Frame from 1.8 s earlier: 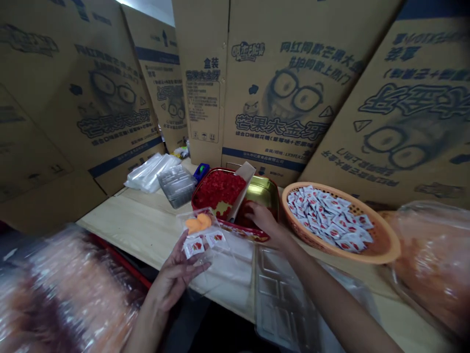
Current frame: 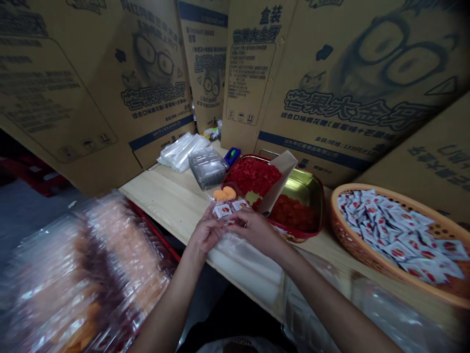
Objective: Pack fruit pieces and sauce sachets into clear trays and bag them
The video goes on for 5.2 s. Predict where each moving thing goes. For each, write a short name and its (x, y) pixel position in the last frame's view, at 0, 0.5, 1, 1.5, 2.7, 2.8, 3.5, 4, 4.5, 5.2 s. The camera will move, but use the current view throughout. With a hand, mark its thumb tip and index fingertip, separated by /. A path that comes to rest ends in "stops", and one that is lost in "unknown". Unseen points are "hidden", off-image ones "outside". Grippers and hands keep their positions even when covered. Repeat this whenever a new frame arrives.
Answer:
clear compartment tray: (231, 215) (233, 216) (226, 216) (218, 219) (225, 247) (227, 247) (238, 259) (252, 286) (266, 283) (333, 299)
clear plastic tray lid: (316, 306) (316, 306) (316, 306) hidden (312, 302) (314, 304) (324, 314) (254, 277) (266, 279) (331, 296)
pair of white sauce sachets: (231, 208) (230, 209) (222, 210) (215, 214) (225, 238) (227, 239) (238, 253) (243, 270) (265, 272) (336, 289)
small orange fruit pieces: (253, 225) (250, 226) (243, 225) (237, 229) (248, 264) (249, 266) (259, 285) (272, 302) (289, 325) (349, 352)
left hand: (225, 226)/(220, 201) (222, 226)/(217, 202) (213, 228)/(209, 203) (207, 231)/(201, 205) (212, 261)/(210, 227) (213, 262)/(211, 227) (221, 275)/(221, 235) (237, 267)/(238, 245) (252, 279)/(249, 245) (246, 246)/(249, 243)
right hand: (231, 226)/(226, 223) (284, 219)/(283, 215) (288, 204)/(288, 207) (242, 197)/(244, 198) (303, 250)/(299, 242) (305, 250)/(300, 242) (314, 240)/(311, 260) (226, 213)/(232, 213) (276, 258)/(268, 250) (353, 288)/(352, 283)

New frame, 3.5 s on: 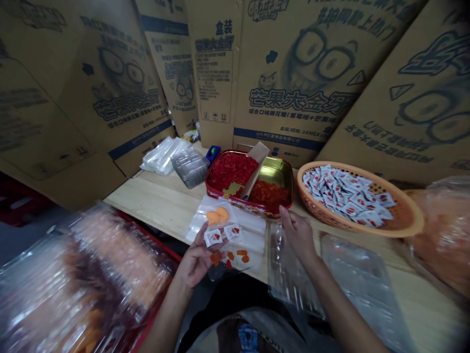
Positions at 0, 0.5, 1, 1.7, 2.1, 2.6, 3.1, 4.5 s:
clear compartment tray: (224, 239) (237, 257) (247, 251) (301, 253) (300, 256) (296, 263) (276, 260) (313, 183)
clear plastic tray lid: (294, 265) (239, 251) (248, 249) (299, 251) (299, 254) (294, 261) (275, 259) (312, 182)
clear plastic bag: (231, 229) (231, 229) (231, 229) (231, 229) (234, 235) (239, 235) (230, 235) (248, 237)
pair of white sauce sachets: (223, 234) (228, 247) (245, 243) (302, 245) (302, 249) (296, 257) (276, 252) (314, 184)
small orange fruit pieces: (243, 256) (253, 265) (266, 277) (314, 288) (314, 291) (309, 302) (293, 291) (299, 215)
left hand: (210, 255)/(208, 223) (222, 244)/(223, 228) (234, 250)/(231, 225) (231, 229)/(234, 227) (234, 230)/(236, 231) (238, 225)/(239, 225) (260, 257)/(263, 242) (270, 250)/(259, 236)
right hand: (280, 209)/(282, 227) (210, 203)/(215, 203) (252, 229)/(247, 226) (313, 241)/(312, 237) (313, 244)/(314, 240) (307, 249)/(304, 241) (285, 245)/(282, 236) (343, 183)/(341, 181)

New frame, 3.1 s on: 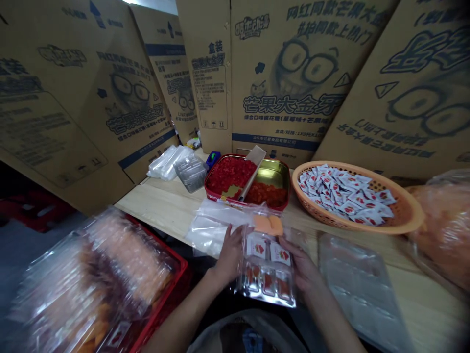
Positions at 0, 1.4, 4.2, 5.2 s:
clear compartment tray: (268, 258) (297, 182) outside outside
clear plastic tray lid: (268, 257) (297, 181) outside outside
clear plastic bag: (220, 231) (231, 232) hidden hidden
pair of white sauce sachets: (268, 250) (298, 183) hidden hidden
small orange fruit pieces: (283, 287) (285, 212) hidden hidden
left hand: (254, 255)/(257, 241) (261, 247)/(252, 235) outside outside
right hand: (276, 243)/(274, 235) (322, 181)/(322, 179) unknown

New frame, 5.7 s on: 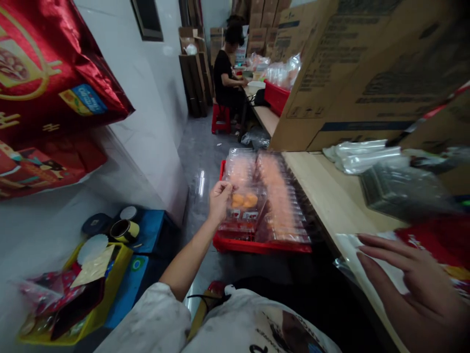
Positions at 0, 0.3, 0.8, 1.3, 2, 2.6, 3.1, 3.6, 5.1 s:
clear compartment tray: (242, 209) (239, 219) hidden hidden hidden hidden hidden hidden hidden
clear plastic tray lid: (242, 208) (239, 218) hidden hidden hidden hidden hidden hidden hidden
clear plastic bag: (242, 205) (240, 215) hidden hidden hidden hidden hidden hidden hidden
pair of white sauce sachets: (242, 216) (238, 226) hidden hidden hidden hidden hidden hidden hidden
left hand: (232, 185)/(231, 189) (234, 198)/(234, 202) (279, 215)/(280, 199) outside (407, 305)/(440, 315) outside unknown

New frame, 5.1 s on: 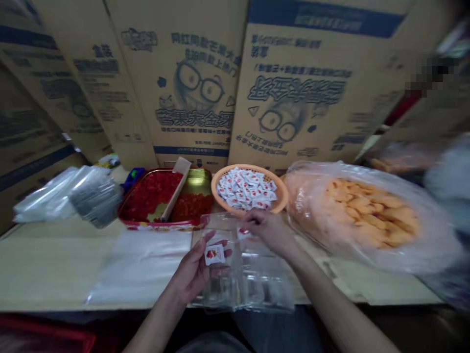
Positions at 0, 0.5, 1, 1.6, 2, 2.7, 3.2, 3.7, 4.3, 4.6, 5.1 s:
clear compartment tray: (231, 263) (260, 279) (270, 280) (269, 285) (264, 282) (239, 283) (195, 285) (157, 281) (140, 273) (138, 272) (125, 272)
pair of white sauce sachets: (228, 245) (256, 264) (267, 268) (265, 272) (261, 269) (235, 271) (193, 276) (153, 271) (134, 266) (130, 267) (116, 268)
orange mango-shaped piece: hidden hidden (351, 198) (252, 241) (250, 240) (226, 240) (181, 248) (140, 251) (118, 252) (112, 254) (96, 257)
orange mango-shaped piece: hidden hidden hidden hidden hidden (249, 238) (194, 246) (156, 243) (134, 242) (129, 243) (114, 245)
small orange fruit pieces: hidden hidden hidden hidden hidden hidden hidden hidden (164, 230) (152, 277) (142, 273)
left hand: (204, 239)/(212, 233) (242, 247)/(243, 240) (249, 249)/(253, 243) (246, 251)/(252, 245) (243, 252)/(244, 243) (215, 254)/(220, 243) (168, 262)/(180, 252) (126, 269)/(139, 258) (106, 268)/(120, 257) (101, 270)/(115, 259) (87, 272)/(105, 261)
right hand: (241, 222)/(242, 225) (360, 198)/(363, 194) (344, 192)/(349, 202) (253, 233)/(258, 244) (366, 205)/(360, 202) (249, 229)/(247, 226) (193, 237)/(188, 242) (184, 215)/(181, 213) (164, 231)/(164, 232) (162, 229)/(161, 233) (189, 216)/(187, 215)

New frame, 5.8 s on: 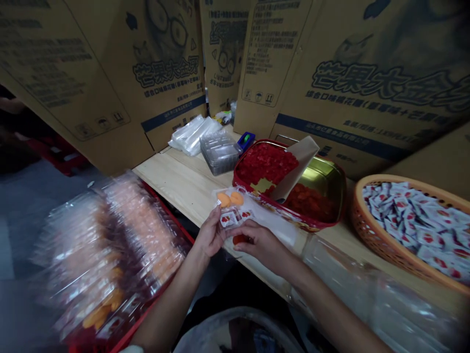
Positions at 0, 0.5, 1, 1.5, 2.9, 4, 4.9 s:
clear compartment tray: (238, 222) (237, 221) (237, 222) (237, 222) (235, 217) (235, 224) (249, 236)
clear plastic tray lid: (336, 284) (336, 284) (336, 284) (336, 284) (336, 284) (336, 284) (329, 293)
pair of white sauce sachets: (237, 217) (235, 217) (236, 217) (236, 217) (232, 212) (232, 219) (247, 231)
orange mango-shaped piece: (224, 199) (223, 200) (222, 200) (223, 200) (219, 196) (219, 201) (235, 211)
orange mango-shaped piece: (236, 198) (236, 198) (236, 198) (236, 198) (232, 193) (232, 199) (251, 209)
small orange fruit pieces: hidden hidden hidden hidden (255, 231) (254, 241) (271, 260)
small orange fruit pieces: (239, 238) (231, 239) (232, 241) (232, 245) (230, 240) (227, 247) (238, 260)
left hand: (220, 207)/(230, 207) (219, 207)/(228, 206) (219, 207)/(228, 206) (219, 207)/(229, 206) (215, 205)/(223, 201) (215, 210)/(222, 207) (230, 219)/(238, 216)
right hand: (236, 244)/(227, 239) (236, 238)/(227, 234) (233, 238)/(228, 236) (232, 239)/(230, 237) (255, 225)/(256, 228) unknown

